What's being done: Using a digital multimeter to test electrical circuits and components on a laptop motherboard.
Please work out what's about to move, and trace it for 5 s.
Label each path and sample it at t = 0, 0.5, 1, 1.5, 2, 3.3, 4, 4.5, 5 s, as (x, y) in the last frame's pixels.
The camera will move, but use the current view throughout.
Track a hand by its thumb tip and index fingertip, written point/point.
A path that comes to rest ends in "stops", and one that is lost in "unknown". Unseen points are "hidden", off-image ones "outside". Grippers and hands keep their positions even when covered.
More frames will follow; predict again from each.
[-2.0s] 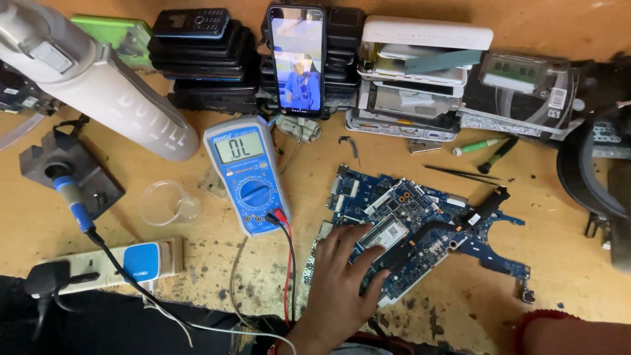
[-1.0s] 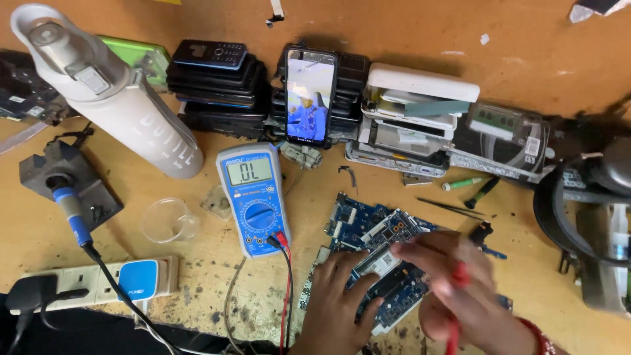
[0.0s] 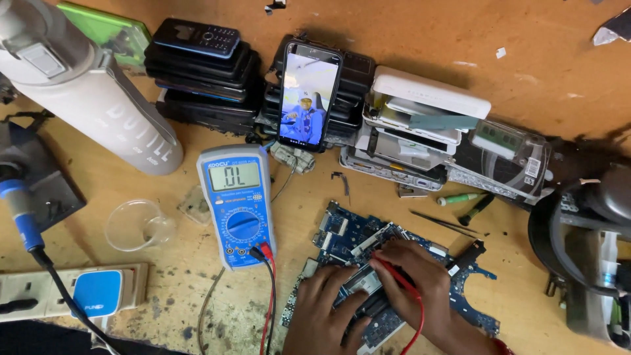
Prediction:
red multimeter test probe: (392, 272) (400, 273) (400, 281) (397, 282) (394, 281) (396, 283) stops
right hand: (368, 266)/(373, 256) (380, 257)/(385, 260) (377, 261)/(380, 266) stops

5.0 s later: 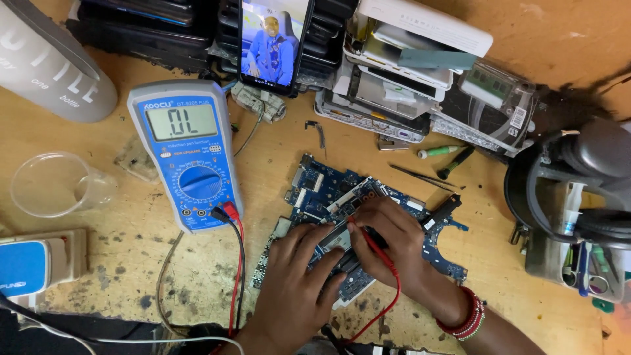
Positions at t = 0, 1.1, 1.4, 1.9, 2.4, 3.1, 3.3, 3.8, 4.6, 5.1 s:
red multimeter test probe: (374, 246) (373, 242) (372, 242) (368, 246) (369, 249) (370, 253) (369, 254) (366, 252) (359, 246) (358, 254)
right hand: (349, 224)/(350, 224) (337, 231)/(349, 229) (337, 232)/(348, 232) (334, 234)/(347, 232) (334, 234)/(344, 232) (335, 234)/(346, 236) (335, 234)/(346, 235) (333, 234)/(344, 235) (337, 232)/(344, 230) (336, 235)/(342, 242)

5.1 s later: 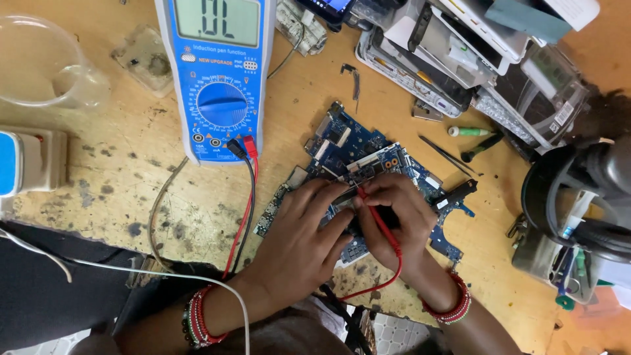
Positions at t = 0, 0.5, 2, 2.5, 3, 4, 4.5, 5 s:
red multimeter test probe: (379, 219) (379, 220) (385, 221) (384, 219) (386, 219) (386, 215) (391, 215) (394, 209)
left hand: (353, 234)/(351, 212) (351, 237)/(351, 214) (356, 234)/(347, 181) (356, 234)/(351, 180) (357, 234)/(355, 183) (356, 234)/(355, 193) (358, 235)/(356, 194) (356, 236)/(349, 180)
right hand: (357, 195)/(363, 203) (357, 197)/(364, 204) (364, 196)/(370, 206) (363, 196)/(368, 205) (364, 195)/(369, 204) (361, 191)/(367, 196) (364, 191)/(370, 197) (366, 188)/(374, 194)

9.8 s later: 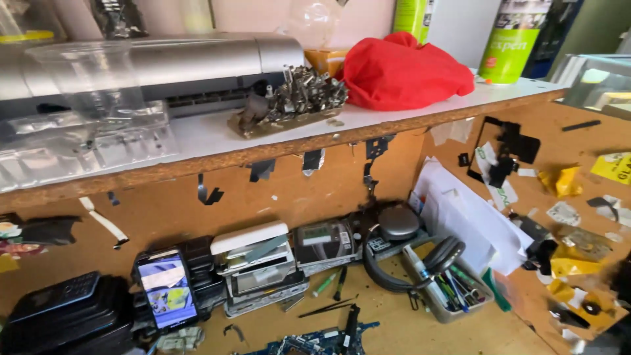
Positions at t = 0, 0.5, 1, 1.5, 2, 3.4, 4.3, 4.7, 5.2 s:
red multimeter test probe: hidden hidden outside outside (338, 314) (339, 314) (347, 324) (349, 330) (350, 340)

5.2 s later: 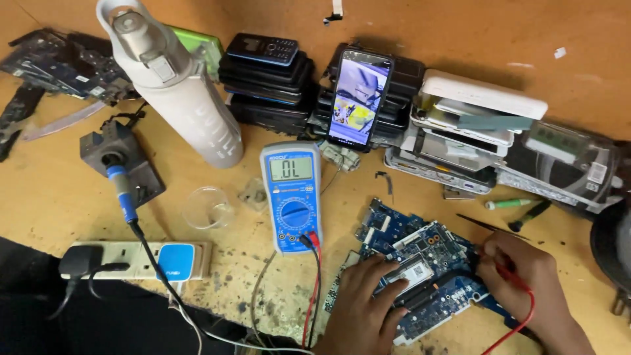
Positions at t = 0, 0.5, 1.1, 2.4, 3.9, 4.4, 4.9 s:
red multimeter test probe: (506, 273) (501, 278) (535, 250) (517, 255) (524, 256) (530, 259) (519, 241)
right hand: (488, 263)/(498, 272) (482, 264)/(479, 262) (511, 226)/(509, 249) (496, 232)/(494, 260) (497, 232)/(494, 253) (498, 234)/(496, 251) (500, 232)/(499, 222)

